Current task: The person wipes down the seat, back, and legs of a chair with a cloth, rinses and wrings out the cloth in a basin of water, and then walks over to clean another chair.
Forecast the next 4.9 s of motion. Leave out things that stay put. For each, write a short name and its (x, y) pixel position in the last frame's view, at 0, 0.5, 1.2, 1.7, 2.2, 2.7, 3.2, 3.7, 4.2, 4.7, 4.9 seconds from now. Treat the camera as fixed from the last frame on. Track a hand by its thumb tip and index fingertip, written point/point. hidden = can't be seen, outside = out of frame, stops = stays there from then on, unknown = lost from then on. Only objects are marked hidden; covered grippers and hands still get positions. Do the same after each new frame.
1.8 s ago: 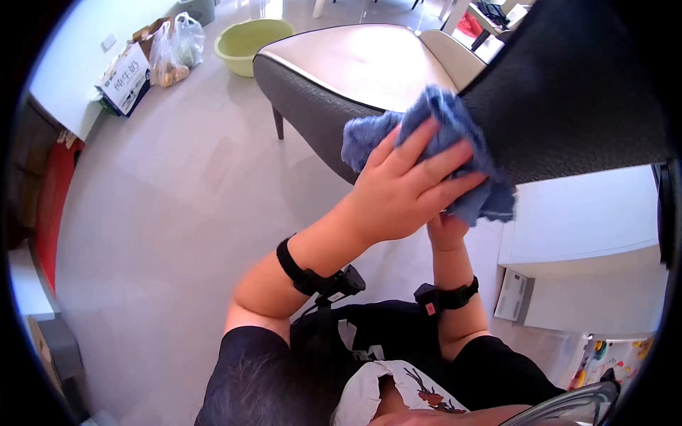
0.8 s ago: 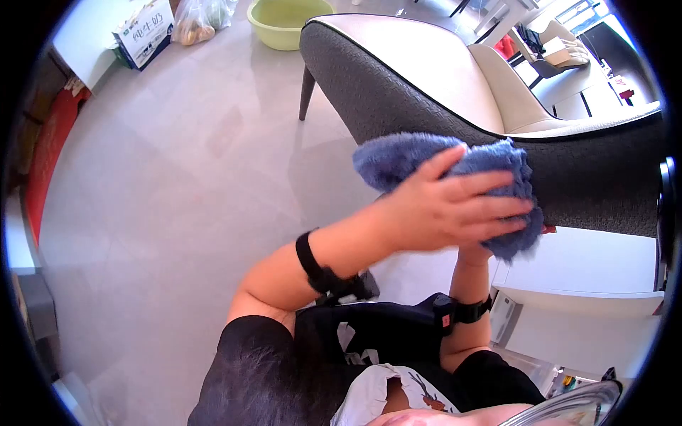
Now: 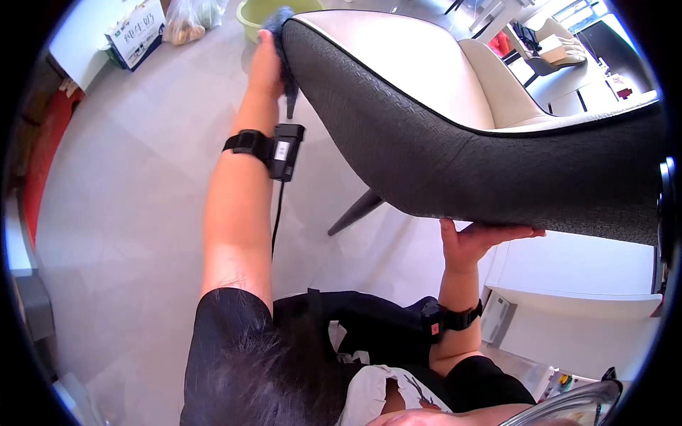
blue cleaning cloth: (281, 43) (305, 97) (298, 92) (345, 169) (354, 207) (365, 201) (352, 229) (369, 205) (353, 214) (383, 195) (383, 198)
left hand: (255, 33)/(277, 32) (324, 111)/(318, 92) (299, 55)/(302, 44) (353, 153)/(369, 151) (375, 220)/(369, 198) (375, 173)/(379, 176) (355, 202)/(360, 210) (401, 212)/(389, 192) (367, 237)/(366, 218) (401, 208)/(394, 185) (406, 208)/(395, 181)
right hand: (435, 218)/(538, 237) (441, 213)/(540, 238) (469, 216)/(540, 235) (468, 213)/(536, 233) (473, 213)/(538, 237) (471, 214)/(537, 235) (468, 219)/(532, 232) (465, 218)/(533, 233) (465, 216)/(537, 237) (466, 212)/(534, 236) (463, 217)/(540, 231)

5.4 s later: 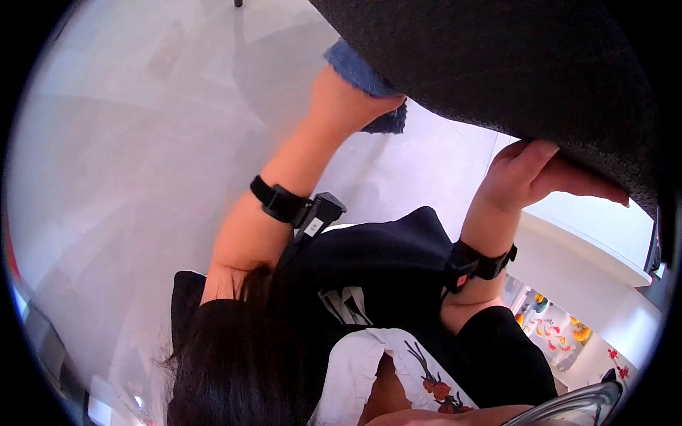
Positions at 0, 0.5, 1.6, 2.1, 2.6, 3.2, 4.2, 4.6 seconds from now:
blue cleaning cloth: (368, 80) (304, 126) (296, 126) (320, 108) (337, 72) (373, 107) (363, 108) (356, 95)
left hand: (400, 96)/(384, 64) (322, 127)/(314, 122) (316, 129)/(308, 129) (344, 123)/(330, 110) (376, 36)/(383, 24) (383, 59)/(378, 51) (400, 105)/(390, 80) (365, 137)/(361, 91)
right hand: (536, 125)/(625, 201) (540, 126)/(630, 196) (549, 119)/(631, 193) (532, 127)/(627, 191) (538, 125)/(625, 195) (534, 124)/(620, 199) (536, 120)/(621, 196) (529, 130)/(618, 191)

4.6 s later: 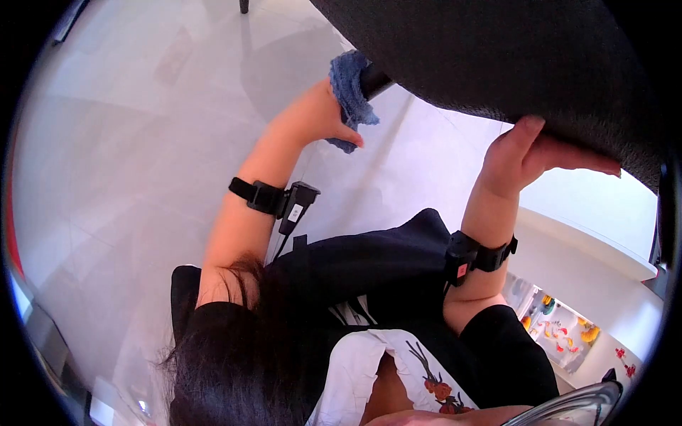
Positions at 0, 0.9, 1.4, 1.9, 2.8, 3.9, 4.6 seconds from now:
blue cleaning cloth: (351, 94) (340, 97) (376, 76) (328, 114) (364, 80) (350, 123) (415, 143)
cream and dark gray chair: (496, 53) (496, 53) (496, 53) (496, 53) (496, 53) (466, 26) (466, 57)
left hand: (361, 134)/(356, 89) (356, 118)/(349, 79) (415, 85)/(395, 53) (342, 123)/(339, 103) (390, 89)/(373, 61) (366, 130)/(354, 113) (430, 158)/(411, 137)
right hand: (518, 110)/(617, 167) (510, 105)/(612, 168) (513, 105)/(616, 167) (517, 108)/(622, 179) (523, 93)/(627, 167) (577, 130)/(631, 105) (621, 197)/(604, 139)

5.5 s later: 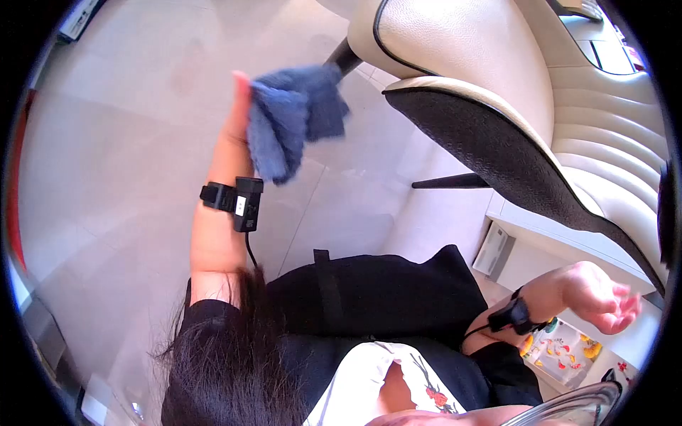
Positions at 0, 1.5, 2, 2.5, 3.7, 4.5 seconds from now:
blue cleaning cloth: (292, 115) (317, 90) (317, 118) (336, 112) (351, 104) (304, 116)
left hand: (241, 77)/(303, 79) (332, 94)/(325, 80) (332, 124)/(323, 112) (359, 111)/(369, 83) (367, 95)/(369, 66) (320, 116)/(313, 108)
right hand: (619, 288)/(631, 274) (470, 92)/(497, 91) (473, 174)/(493, 177) (465, 137)/(482, 144) (453, 128)/(470, 141) (452, 103)/(469, 119)

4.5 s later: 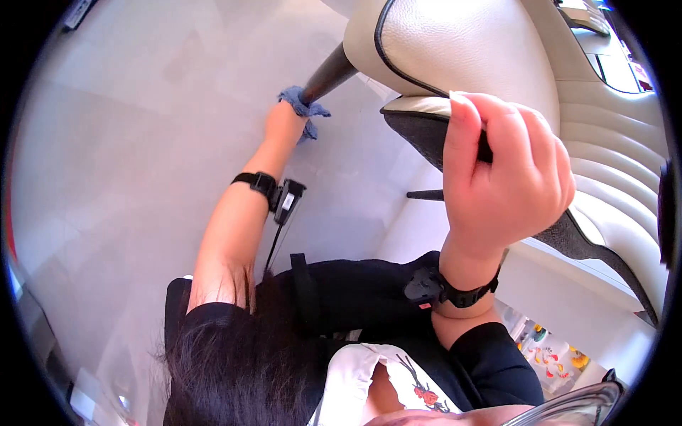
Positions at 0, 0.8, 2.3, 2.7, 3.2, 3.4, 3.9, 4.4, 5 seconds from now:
blue cleaning cloth: (303, 108) (332, 94) (458, 275) (471, 266) (397, 185) (365, 93) (388, 110) (384, 132) (364, 144)
cream and dark gray chair: (506, 85) (537, 141) (529, 148) (514, 145) stops
left hand: (319, 108)/(312, 101) (363, 92)/(357, 65) (450, 264)/(460, 253) (465, 262)/(473, 253) (396, 153)/(405, 157) (353, 78)/(389, 73) (405, 127)/(400, 99) (409, 152)/(401, 119) (370, 100)/(393, 107)
right hand: (466, 82)/(481, 100) (526, 280)/(567, 281) (573, 253)/(561, 232) (569, 243)/(560, 226) (554, 249)/(547, 235) (551, 251)/(545, 238) (546, 241)/(544, 234) (559, 235)/(556, 224) (529, 241)/(556, 213)

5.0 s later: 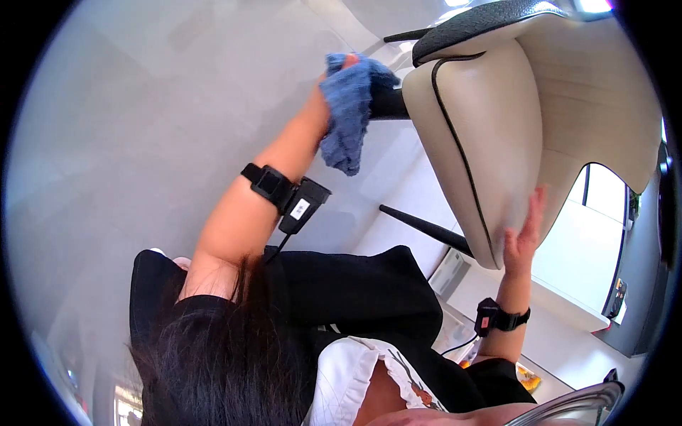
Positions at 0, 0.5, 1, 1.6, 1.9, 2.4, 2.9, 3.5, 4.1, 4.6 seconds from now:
blue cleaning cloth: (348, 106) (348, 106) (355, 109) (300, 123) (363, 113) (313, 119) (328, 117) (350, 114) (364, 160) (397, 201)
cream and dark gray chair: (506, 128) (506, 128) (506, 128) (506, 128) (506, 128) (506, 128) (506, 128) (500, 126) (481, 144) (470, 133)
left hand: (363, 58)/(382, 75) (366, 100)/(368, 90) (399, 118)/(387, 88) (314, 127)/(311, 117) (365, 135)/(371, 108) (328, 131)/(330, 115) (340, 134)/(341, 115) (370, 128)/(368, 106) (393, 156)/(399, 115) (422, 211)/(432, 172)
right hand: (517, 222)/(541, 194) (501, 217)/(512, 176) (493, 212)/(504, 171) (494, 217)/(505, 173) (492, 214)/(503, 171) (493, 214)/(503, 172) (498, 214)/(505, 174) (498, 211)/(504, 179) (509, 253)/(519, 253) (537, 222)/(537, 216)

